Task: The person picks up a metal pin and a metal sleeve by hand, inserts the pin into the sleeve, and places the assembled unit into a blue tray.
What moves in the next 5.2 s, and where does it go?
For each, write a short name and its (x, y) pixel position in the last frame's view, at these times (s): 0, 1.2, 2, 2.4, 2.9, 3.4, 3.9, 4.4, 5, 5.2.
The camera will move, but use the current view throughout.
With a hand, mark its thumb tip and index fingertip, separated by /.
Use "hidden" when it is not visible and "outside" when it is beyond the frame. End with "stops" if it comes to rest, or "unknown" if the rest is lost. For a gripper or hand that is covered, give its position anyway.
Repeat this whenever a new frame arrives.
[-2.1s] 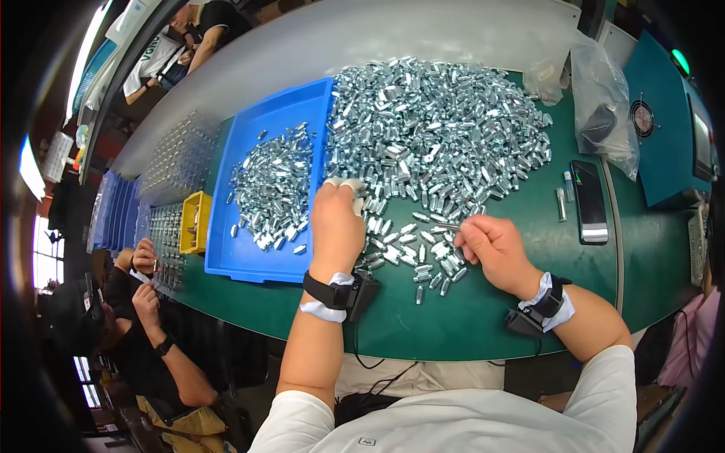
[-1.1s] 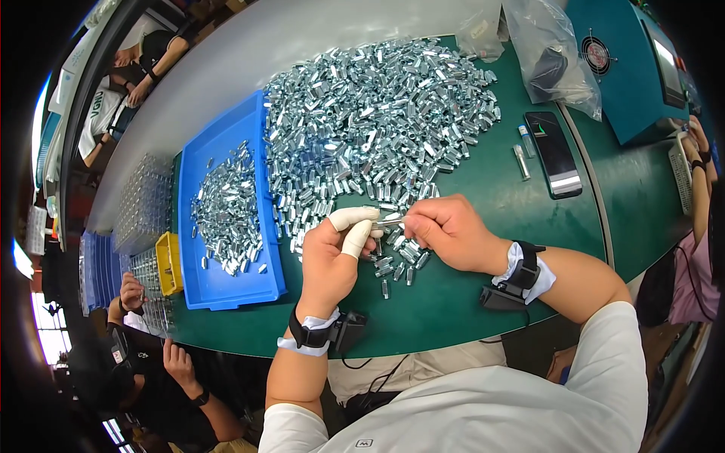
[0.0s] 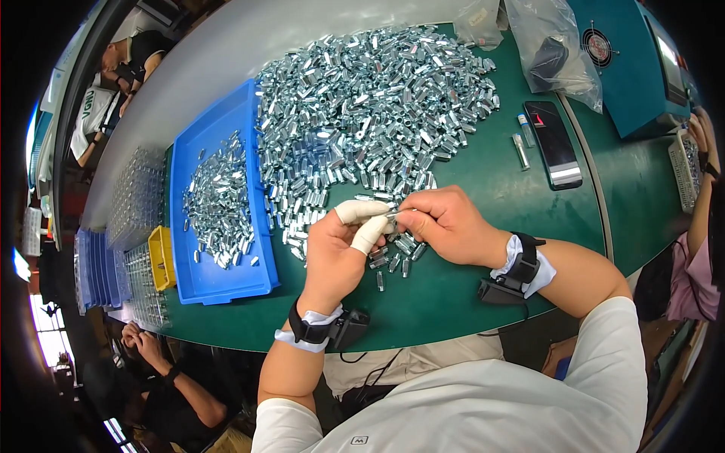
left hand: (379, 218)/(386, 208) (327, 201)/(324, 191) (384, 221)/(385, 207) (398, 229)/(398, 214) (384, 224)/(382, 212) (290, 189)/(282, 179) (326, 201)/(320, 197) (382, 221)/(383, 204) stops
right hand: (403, 215)/(406, 229) (417, 201)/(420, 226) (414, 204)/(421, 225) (411, 210)/(418, 231) (406, 206)/(413, 230) (413, 195)/(414, 221) (418, 198)/(422, 223) (413, 199)/(420, 223) (405, 204)/(411, 226) (404, 210)/(411, 230)

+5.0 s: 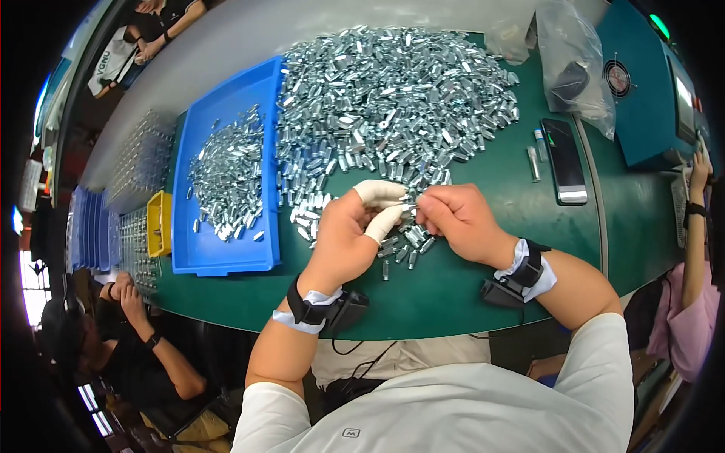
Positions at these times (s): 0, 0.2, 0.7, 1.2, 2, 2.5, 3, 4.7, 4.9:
left hand: (400, 209)/(404, 194) (395, 212)/(402, 198) (346, 184)/(347, 168) (372, 202)/(376, 184) (401, 219)/(404, 206) (405, 215)/(404, 198) (306, 170)/(296, 155) (403, 215)/(406, 200) (415, 220)/(417, 204)

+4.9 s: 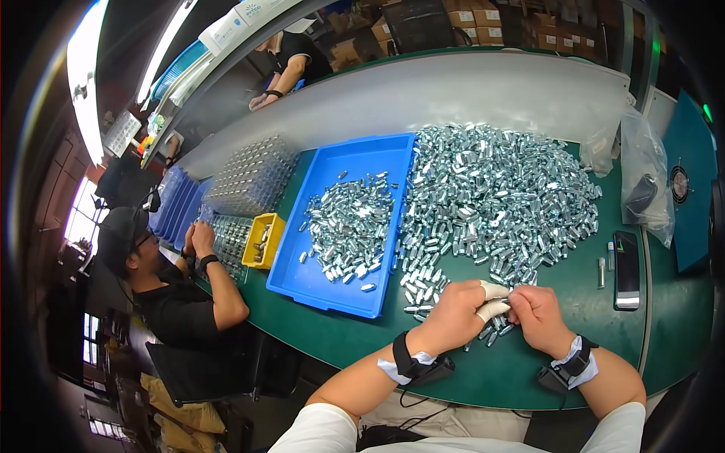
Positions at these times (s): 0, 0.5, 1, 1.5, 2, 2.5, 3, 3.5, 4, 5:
thin metal pin: (506, 299) (505, 295) (501, 296) (505, 288) (505, 293) (500, 295) (505, 303) (505, 288) (520, 287) (513, 284)
left hand: (501, 305)/(506, 292) (495, 299)/(498, 290) (491, 300)/(495, 292) (462, 284)/(470, 272) (486, 303)/(490, 291) (486, 297)/(493, 286) (499, 307)/(502, 297) (413, 235)/(411, 224) (457, 282)/(457, 268) (457, 276)/(461, 270)
right hand: (513, 294)/(510, 310) (512, 292)/(507, 310) (515, 291)/(507, 308) (522, 287)/(512, 307) (520, 292)/(513, 311) (513, 296)/(511, 313) (512, 300)/(509, 314) (521, 286)/(515, 305) (532, 284)/(525, 303) unknown

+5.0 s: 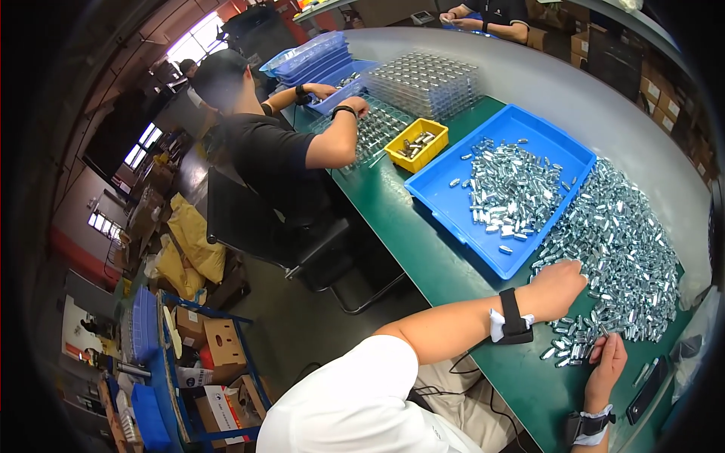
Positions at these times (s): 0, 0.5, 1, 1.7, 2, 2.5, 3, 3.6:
thin metal pin: (598, 331) (598, 328) (592, 327) (600, 335) (605, 330) (615, 326) hidden hidden
left hand: (565, 293)/(572, 290) (591, 318)/(595, 314) (586, 318)/(592, 312) (594, 324)/(594, 321) (596, 323)/(596, 317) (605, 320)/(606, 315) (604, 356)/(599, 354) (607, 343)/(609, 339)

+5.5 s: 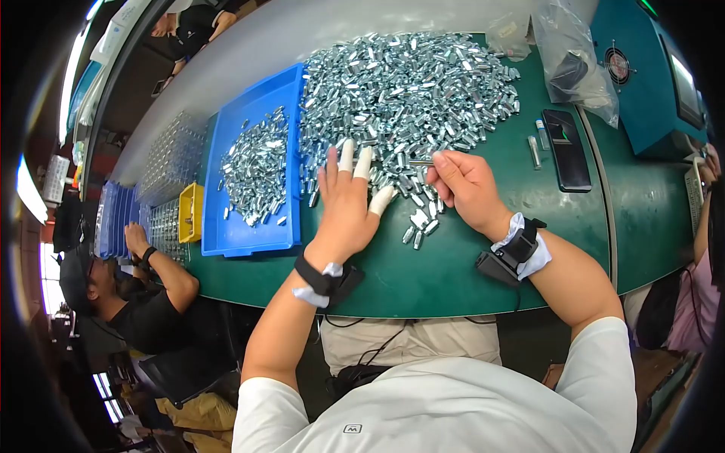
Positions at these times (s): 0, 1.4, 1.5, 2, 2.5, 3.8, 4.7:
thin metal pin: (421, 163) (444, 138) (434, 146) (423, 165) (419, 173) (415, 183) (418, 170)
silver metal sleeve: hidden hidden hidden (404, 167) (381, 165) (403, 186) hidden
left hand: (393, 196)/(371, 152) (398, 178)/(404, 165) (395, 178)/(401, 165) (401, 180)/(409, 159) (377, 172)/(383, 156) (398, 185)/(397, 178) (364, 165)/(365, 155)
right hand: (439, 156)/(433, 183) (464, 134)/(449, 159) (453, 139)/(441, 166) (440, 157)/(434, 186) (436, 165)/(432, 194) (425, 177)/(431, 200) (434, 165)/(437, 195)

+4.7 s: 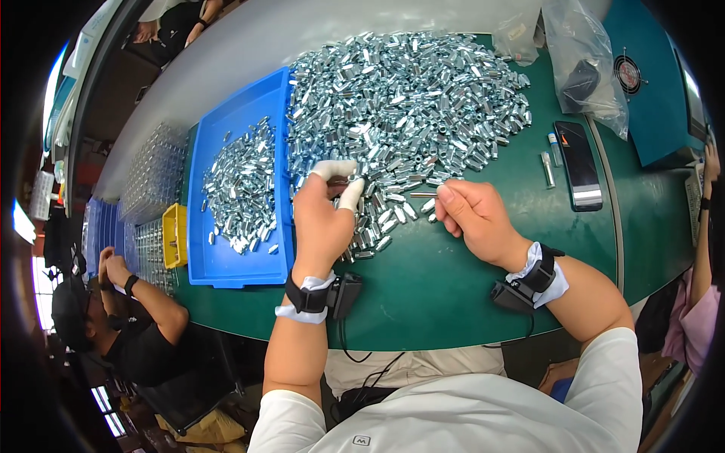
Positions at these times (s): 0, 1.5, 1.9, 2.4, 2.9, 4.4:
left hand: (361, 187)/(362, 175) (306, 169)/(300, 155) (378, 206)/(374, 191) (392, 207)/(388, 190) (393, 207)/(390, 194) (317, 173)/(311, 162)

